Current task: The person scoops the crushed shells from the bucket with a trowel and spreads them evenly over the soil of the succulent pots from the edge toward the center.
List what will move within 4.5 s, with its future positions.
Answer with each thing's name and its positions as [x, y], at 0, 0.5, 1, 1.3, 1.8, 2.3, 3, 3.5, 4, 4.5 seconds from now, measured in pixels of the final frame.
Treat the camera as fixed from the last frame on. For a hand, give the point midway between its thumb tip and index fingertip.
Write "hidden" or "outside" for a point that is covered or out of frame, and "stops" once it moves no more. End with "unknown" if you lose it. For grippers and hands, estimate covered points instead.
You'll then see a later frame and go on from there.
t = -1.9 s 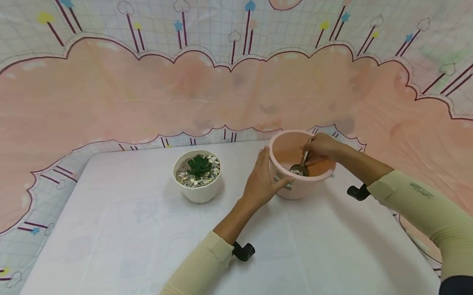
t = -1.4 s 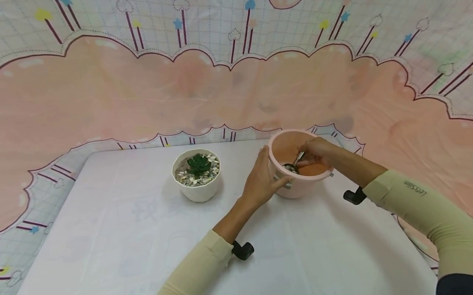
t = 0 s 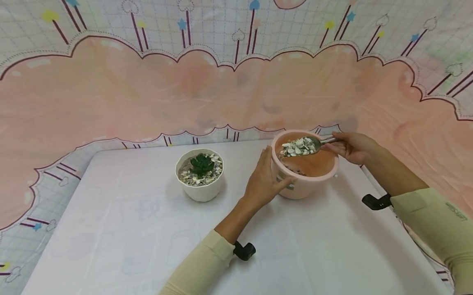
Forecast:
metal scoop trowel: [310, 145] [317, 142] [319, 143] [318, 141] [300, 130] [256, 131] [236, 145] stops
left hand: [279, 161] [281, 161] [278, 162] [270, 162] [244, 153] [200, 163] [190, 171] stops
right hand: [324, 135] [332, 135] [334, 136] [333, 134] [316, 122] [272, 120] [250, 130] stops

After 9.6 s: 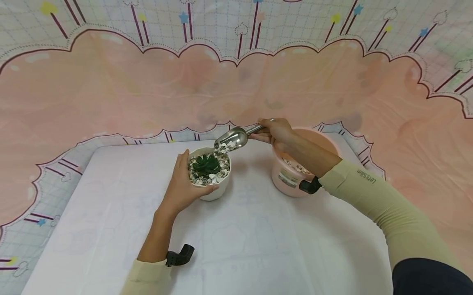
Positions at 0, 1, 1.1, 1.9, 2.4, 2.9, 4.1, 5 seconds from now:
metal scoop trowel: [238, 138] [238, 137] [237, 137] [235, 134] [235, 141] [231, 136] [319, 143] [301, 165]
right hand: [252, 122] [252, 122] [252, 122] [250, 119] [249, 123] [246, 119] [321, 111] [291, 150]

